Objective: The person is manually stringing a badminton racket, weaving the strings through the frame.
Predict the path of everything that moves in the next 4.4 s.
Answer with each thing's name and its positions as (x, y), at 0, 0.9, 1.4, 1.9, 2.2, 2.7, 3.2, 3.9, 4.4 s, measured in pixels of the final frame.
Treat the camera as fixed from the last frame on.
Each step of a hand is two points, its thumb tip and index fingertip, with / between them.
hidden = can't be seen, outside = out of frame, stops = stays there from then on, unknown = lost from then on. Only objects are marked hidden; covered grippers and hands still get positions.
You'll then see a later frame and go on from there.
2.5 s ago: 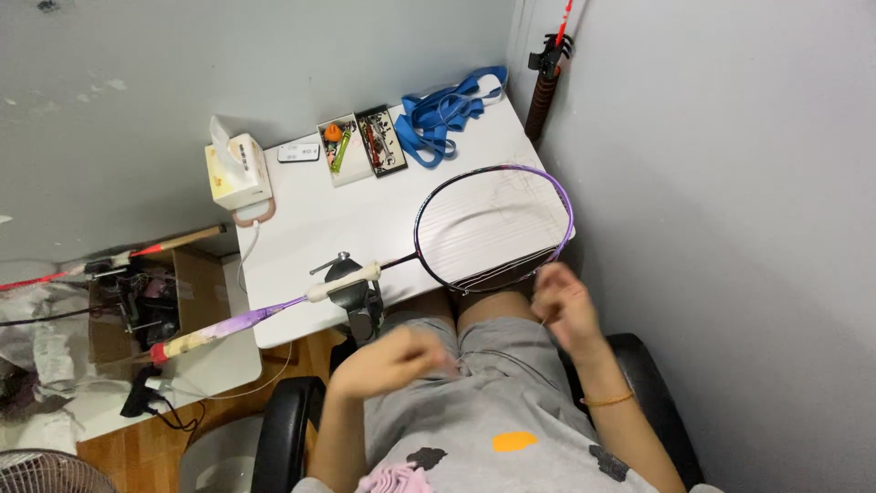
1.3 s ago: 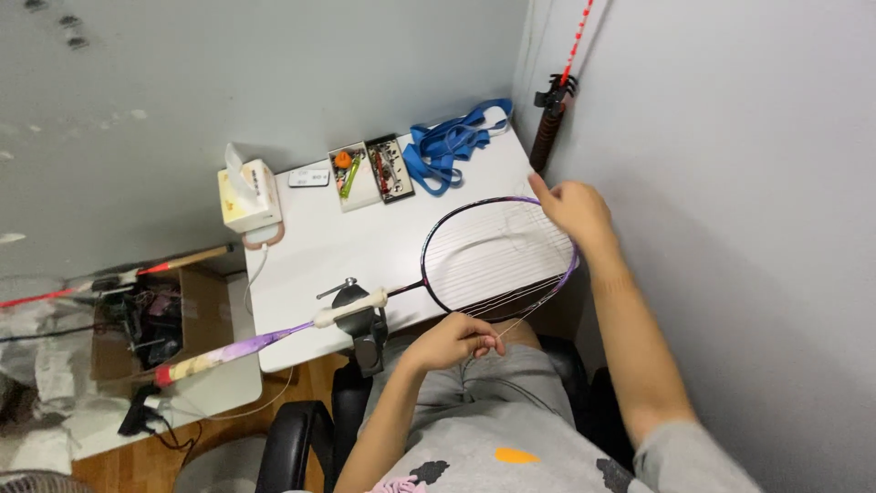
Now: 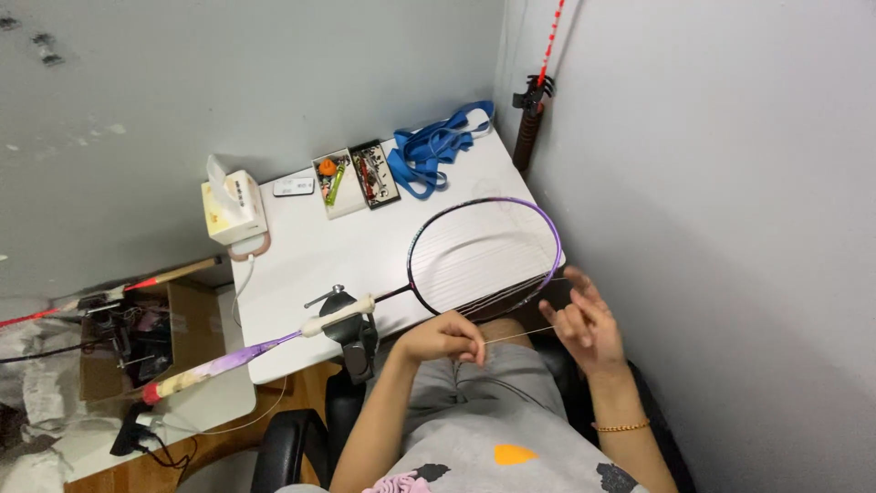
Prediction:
thin white racket string: (520, 334) (510, 359) (503, 346) (510, 368) (562, 292) (519, 316) (546, 313) (542, 301) (545, 278)
left hand: (475, 353)/(480, 363) (429, 384)/(427, 403) (493, 355)/(494, 358) (455, 377)/(463, 385) (465, 338)/(481, 327) (515, 322)/(514, 292) (535, 327)/(536, 300) (515, 305)/(522, 295) (545, 272)/(535, 277)
right hand: (585, 291)/(575, 281) (579, 286)/(562, 279) (479, 417)/(454, 415) (560, 303)/(557, 294) (562, 312)/(564, 321) (529, 318)/(520, 316) (562, 291)/(556, 286) (556, 282)/(555, 277) (551, 279)/(553, 275)

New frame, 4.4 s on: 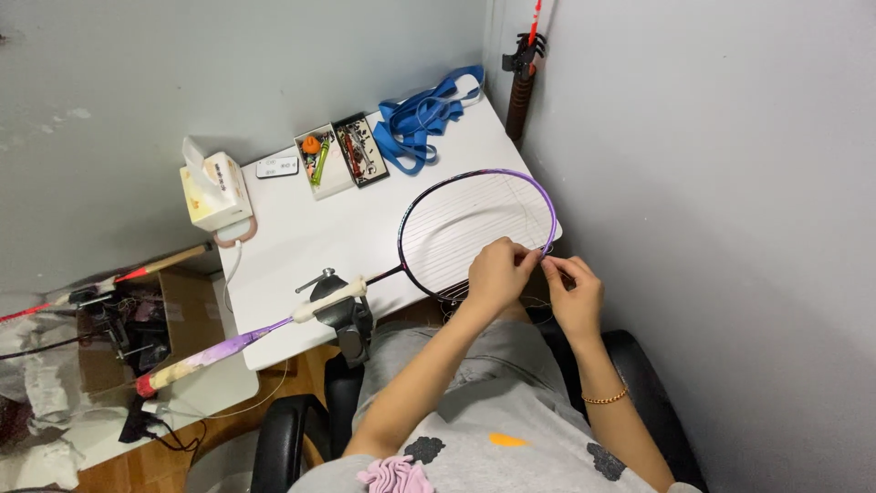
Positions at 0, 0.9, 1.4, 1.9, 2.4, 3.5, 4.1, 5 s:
thin white racket string: (539, 260) (494, 186) (500, 190) (500, 191) (498, 190) (491, 179) (403, 170) (370, 271)
left hand: (539, 254)/(528, 260) (482, 186)/(484, 183) (482, 207)/(491, 180) (485, 207)/(488, 173) (484, 207)/(488, 172) (492, 159)/(492, 162) (346, 128)/(342, 124) (367, 232)/(377, 223)
right hand: (545, 261)/(548, 257) (507, 191)/(510, 192) (502, 186)/(508, 187) (502, 185)/(509, 190) (502, 184)/(509, 190) (486, 180)/(508, 178) (462, 161)/(450, 183) (357, 344)/(346, 354)

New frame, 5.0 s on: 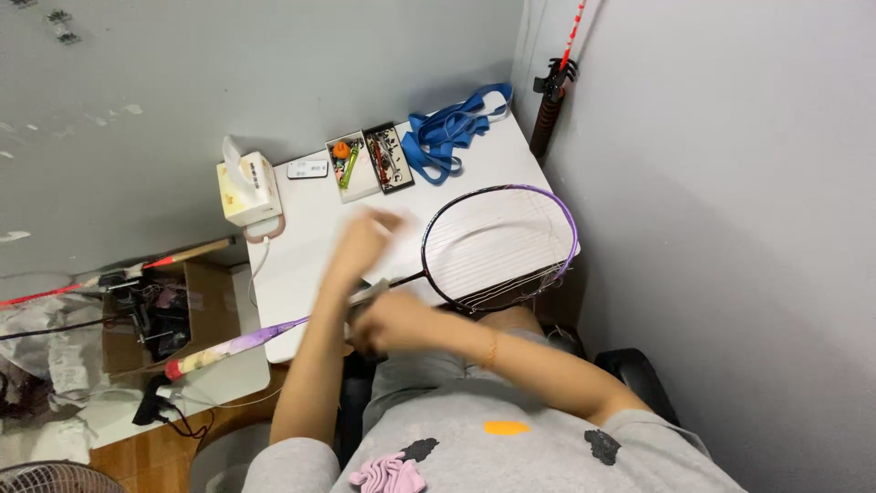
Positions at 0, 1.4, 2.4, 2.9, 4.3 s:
thin white racket string: (390, 267) (400, 270) (361, 216) (406, 207) (407, 208)
left hand: (389, 230)/(398, 222) (418, 246)/(435, 241) (208, 169)/(213, 169) (432, 167)/(435, 172) (498, 184)/(497, 185)
right hand: (374, 336)/(363, 345) (372, 347)/(359, 351) (517, 184)/(508, 168) (450, 214)/(459, 197) (516, 157)/(506, 164)

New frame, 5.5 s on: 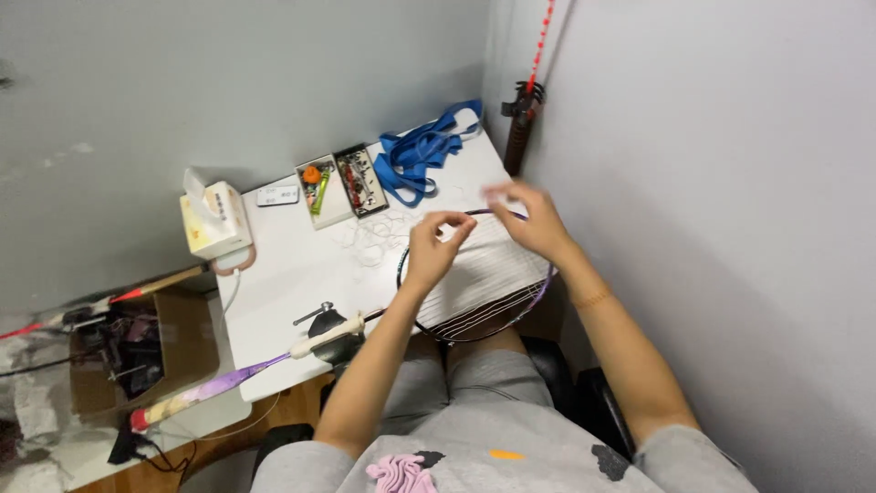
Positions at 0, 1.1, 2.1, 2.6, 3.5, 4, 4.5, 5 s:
thin white racket string: (411, 226) (502, 305) (492, 306) (521, 300) (496, 299) (487, 297) (459, 321) (192, 296)
left hand: (472, 224)/(469, 221) (528, 341)/(527, 316) (386, 274)/(399, 284) (193, 267)/(192, 260) (231, 240)/(251, 248) (381, 278)/(401, 286) (463, 347)/(475, 302) (129, 288)/(179, 304)
right hand: (491, 204)/(487, 192) (528, 288)/(523, 289) (529, 316)/(526, 324) (622, 297)/(628, 324) (563, 321)/(560, 327) (544, 310)/(521, 295) (465, 344)/(461, 362) (504, 318)/(507, 310)

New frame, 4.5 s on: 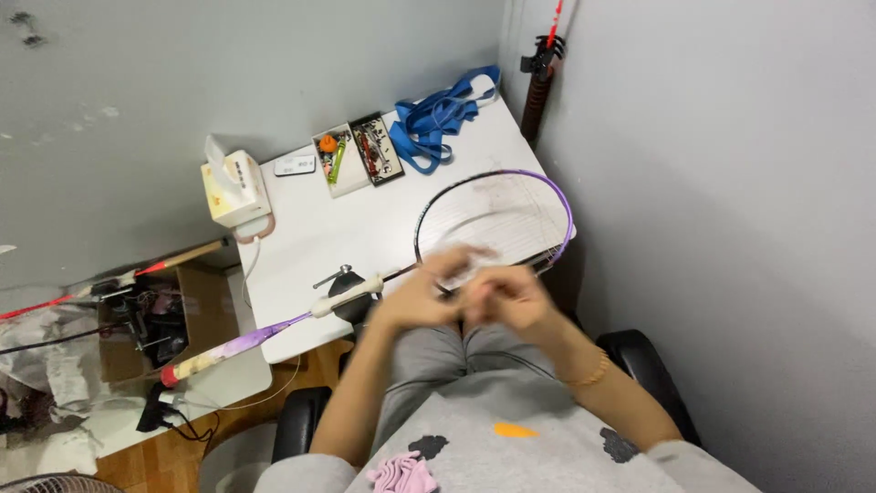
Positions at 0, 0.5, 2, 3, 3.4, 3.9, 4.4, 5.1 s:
thin white racket string: (472, 274) (213, 242) (425, 271) (415, 269) (386, 249) (387, 250) (428, 252) (492, 277)
left hand: (476, 300)/(487, 258) (152, 237)/(199, 254) (435, 309)/(464, 292) (376, 287)/(403, 273) (302, 204)/(315, 207) (339, 225)/(349, 223) (498, 269)/(513, 231) (535, 295)/(531, 290)
right hand: (480, 291)/(474, 311) (517, 273)/(519, 267) (464, 286)/(478, 294) (490, 292)/(498, 288) (545, 283)/(543, 278) (557, 292)/(553, 293) (541, 294)/(539, 300) (549, 278)/(544, 280)

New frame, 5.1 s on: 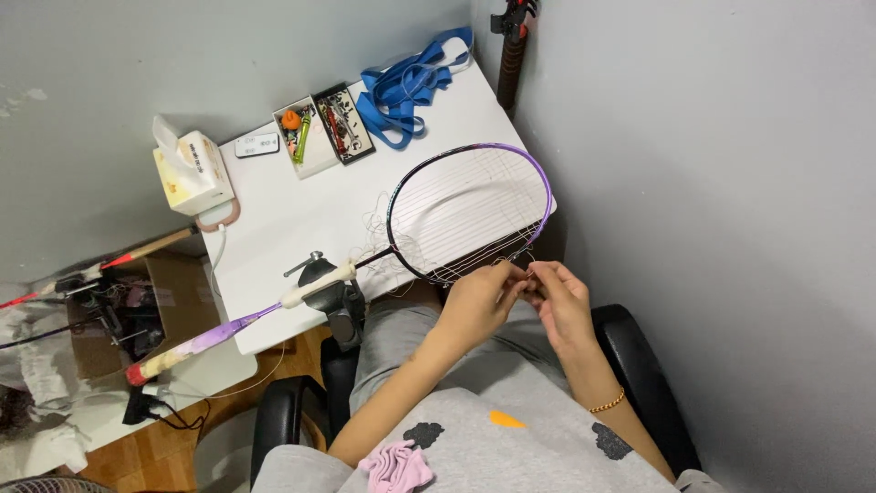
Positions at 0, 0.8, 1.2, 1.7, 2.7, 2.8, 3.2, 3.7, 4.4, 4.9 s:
thin white racket string: (479, 267) (510, 263) (526, 264) (525, 263) (471, 208) (472, 206) (475, 198) (479, 206) (485, 208) (487, 205)
left hand: (523, 286)/(519, 280) (508, 257)/(508, 250) (519, 255)/(521, 250) (521, 257)/(523, 250) (460, 180)/(459, 179) (461, 179)/(460, 178) (446, 171)/(453, 159) (448, 167)/(454, 155) (467, 158)/(478, 150) (469, 160)/(484, 158)
right hand: (538, 265)/(533, 267) (534, 265)/(534, 268) (535, 266)/(534, 268) (532, 264)/(532, 264) (479, 196)/(480, 196) (481, 194)/(481, 193) (486, 146)/(488, 148) (487, 179)/(492, 179) (491, 185)/(496, 183) (492, 186)/(496, 185)

